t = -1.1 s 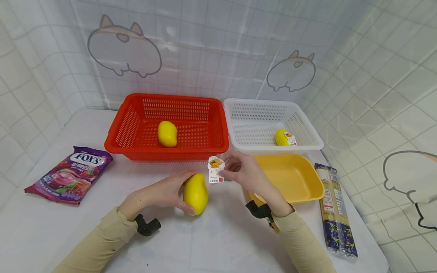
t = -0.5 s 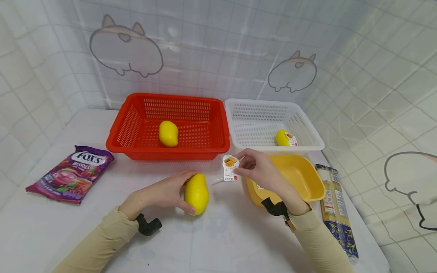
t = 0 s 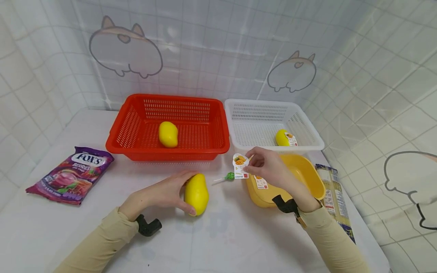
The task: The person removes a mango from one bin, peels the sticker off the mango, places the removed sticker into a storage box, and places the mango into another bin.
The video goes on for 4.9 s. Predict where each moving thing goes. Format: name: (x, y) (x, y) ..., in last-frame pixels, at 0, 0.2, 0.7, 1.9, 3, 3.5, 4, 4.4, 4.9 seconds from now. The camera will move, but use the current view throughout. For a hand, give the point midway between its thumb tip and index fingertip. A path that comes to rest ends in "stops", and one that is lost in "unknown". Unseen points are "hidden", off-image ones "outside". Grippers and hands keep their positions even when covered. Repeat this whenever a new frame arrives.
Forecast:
white mango label sticker: (240, 166) (244, 166) (256, 167) (275, 175) (274, 180) stops
right hand: (239, 166) (242, 165) (255, 166) (271, 173) (272, 179) (270, 179) (270, 177) stops

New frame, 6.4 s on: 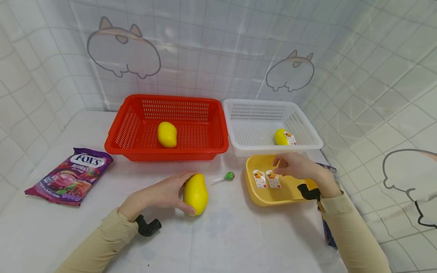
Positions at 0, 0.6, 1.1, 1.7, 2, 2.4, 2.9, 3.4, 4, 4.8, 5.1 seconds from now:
left hand: (191, 194) (191, 194) (191, 194) (191, 194) (192, 193) (191, 193) (192, 194) (192, 195) (187, 192) (159, 160) (129, 137)
right hand: (269, 170) (257, 172) (235, 179) (205, 187) (200, 187) (198, 190) (192, 192) (190, 188) stops

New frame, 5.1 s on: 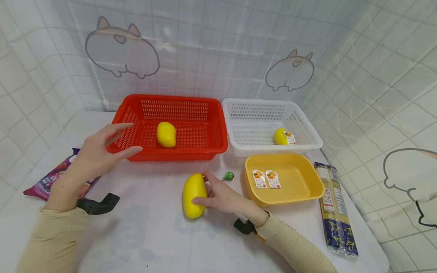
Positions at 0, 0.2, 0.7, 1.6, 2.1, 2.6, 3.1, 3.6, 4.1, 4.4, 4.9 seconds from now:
plain yellow mango: (195, 196) (195, 196) (194, 196) (194, 197) (193, 197) (194, 195) (198, 187) (203, 182) (204, 176) (204, 171) (199, 160)
left hand: (127, 137) (114, 133) (107, 133) stops
right hand: (188, 188) (189, 187) (188, 188) (187, 189) (187, 189) (188, 187) (192, 179) (197, 172) (199, 167) (201, 161) (194, 150)

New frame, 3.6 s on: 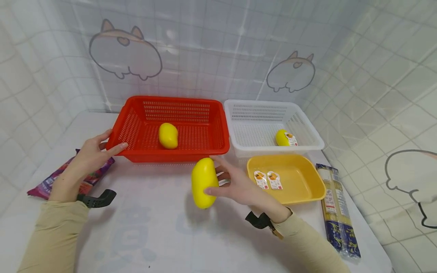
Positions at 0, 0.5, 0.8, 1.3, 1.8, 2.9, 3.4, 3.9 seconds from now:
plain yellow mango: (205, 183) (206, 177) (206, 171) (201, 161) (195, 149) (189, 127) (185, 127) (183, 123)
right hand: (199, 173) (201, 168) (203, 161) (196, 151) (189, 138) (181, 117) (175, 118) (176, 114)

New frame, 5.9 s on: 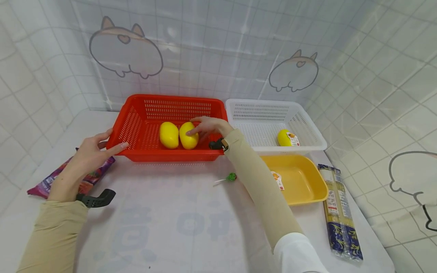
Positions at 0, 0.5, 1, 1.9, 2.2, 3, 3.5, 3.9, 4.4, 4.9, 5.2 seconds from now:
right hand: (181, 128) (180, 129) (179, 130) (180, 130) (180, 129) (184, 113) (200, 121) (229, 124) (247, 126) (260, 125) (266, 124)

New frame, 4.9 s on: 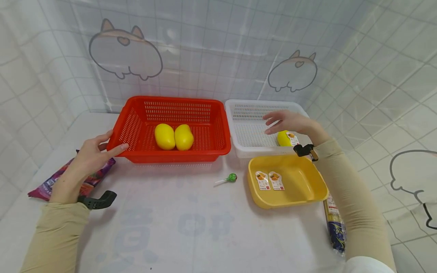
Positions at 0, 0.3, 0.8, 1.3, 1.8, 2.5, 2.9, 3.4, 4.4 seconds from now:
right hand: (259, 126) (266, 125) (273, 123) (277, 122) (280, 126) (280, 133) (279, 136) stops

